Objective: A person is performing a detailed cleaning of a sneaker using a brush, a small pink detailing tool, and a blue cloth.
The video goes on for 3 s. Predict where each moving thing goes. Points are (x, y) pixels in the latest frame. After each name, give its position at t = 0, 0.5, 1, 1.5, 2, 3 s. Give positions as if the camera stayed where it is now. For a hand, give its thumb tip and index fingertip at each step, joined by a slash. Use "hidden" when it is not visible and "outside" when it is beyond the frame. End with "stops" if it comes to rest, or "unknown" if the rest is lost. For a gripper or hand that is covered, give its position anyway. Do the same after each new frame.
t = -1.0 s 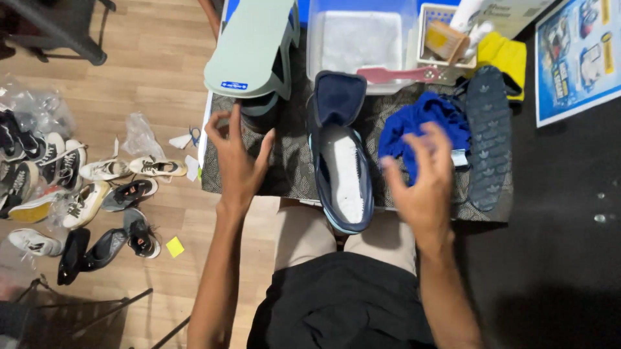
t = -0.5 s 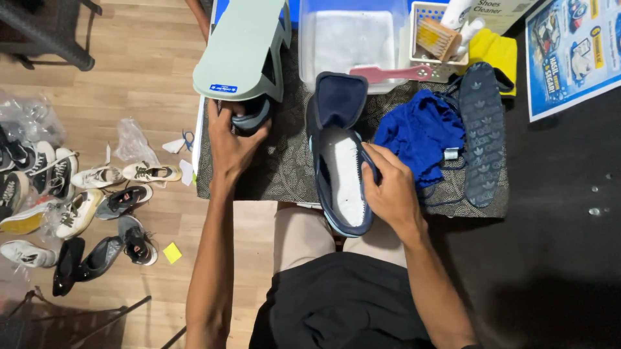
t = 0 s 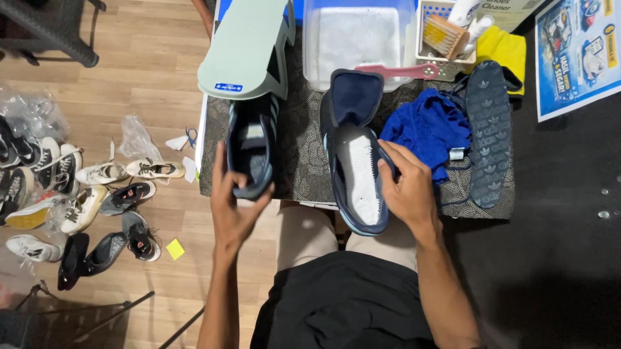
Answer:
navy sneaker with dark insole: (252, 141) (274, 170) (277, 170) (274, 169) (277, 164) (273, 171)
left hand: (272, 188)/(243, 189) (313, 233)/(288, 229) (274, 179)/(272, 165) (238, 118)/(232, 105) (283, 204)/(302, 192) (276, 201)/(305, 191)
right hand: (383, 162)/(377, 143) (374, 163)/(379, 140) (279, 244)/(287, 226) (295, 239)/(299, 227) (300, 237)/(302, 231) (297, 246)/(299, 230)

